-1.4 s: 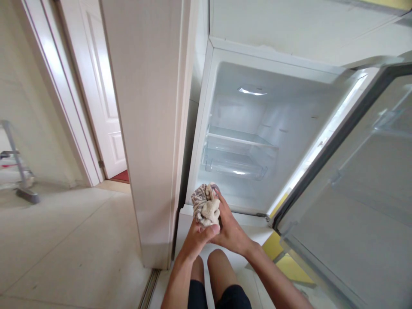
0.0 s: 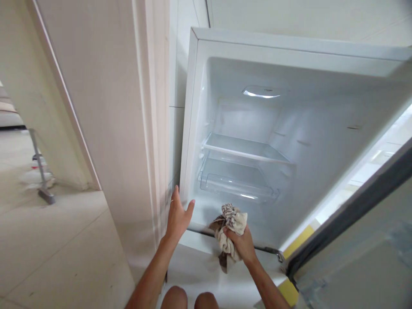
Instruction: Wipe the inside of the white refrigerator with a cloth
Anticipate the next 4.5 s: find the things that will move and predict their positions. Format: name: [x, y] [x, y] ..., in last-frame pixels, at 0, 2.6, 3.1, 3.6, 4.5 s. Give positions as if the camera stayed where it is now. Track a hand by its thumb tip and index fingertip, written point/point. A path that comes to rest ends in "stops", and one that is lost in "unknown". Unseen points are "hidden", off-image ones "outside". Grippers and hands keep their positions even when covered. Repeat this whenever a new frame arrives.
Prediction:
cream and brown patterned cloth: [229, 232] hidden hidden [258, 208] hidden
left hand: [192, 198]/[177, 186] [191, 184]/[176, 184] stops

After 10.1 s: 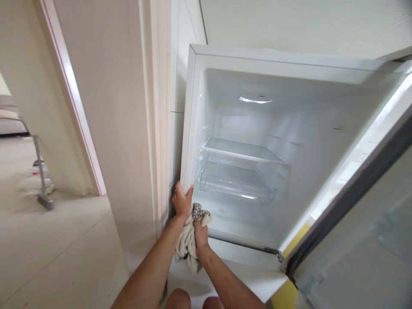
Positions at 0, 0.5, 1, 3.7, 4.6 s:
cream and brown patterned cloth: [192, 236] [216, 273] [236, 260] [254, 191] [214, 165]
left hand: [190, 186]/[180, 182] [184, 195]/[182, 193] [198, 239]/[201, 238] [252, 198]/[239, 182] [225, 166]/[218, 171]
right hand: [194, 223]/[192, 223] [224, 255]/[215, 254] [247, 248]/[239, 242] [249, 196]/[252, 187] [233, 202]/[239, 169]

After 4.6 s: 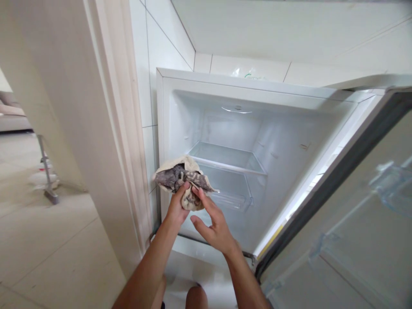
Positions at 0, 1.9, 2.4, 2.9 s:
cream and brown patterned cloth: [184, 180] [202, 162] [201, 162] [198, 169]
left hand: [191, 183]/[190, 184] [203, 157]/[204, 157] [205, 159]/[205, 157] [204, 168]/[203, 164]
right hand: [193, 218]/[198, 189] [216, 243]/[214, 239] unknown

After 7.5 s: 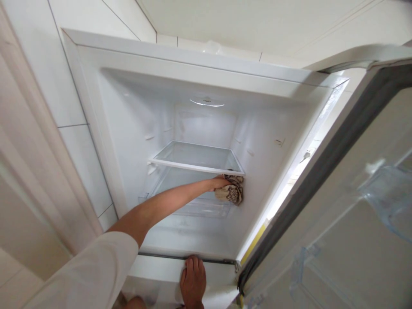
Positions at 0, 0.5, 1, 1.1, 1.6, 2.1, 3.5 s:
cream and brown patterned cloth: [230, 189] [205, 184] [179, 185] [179, 185] [180, 180] hidden [197, 199]
left hand: [233, 187]/[234, 185] [210, 180]/[208, 181] [181, 179]/[179, 178] [181, 179]/[179, 178] [183, 176]/[181, 172] unknown
right hand: [191, 268]/[185, 260] [190, 268]/[186, 259] [185, 251]/[184, 244] [183, 245]/[184, 236] [188, 210]/[185, 215] stops

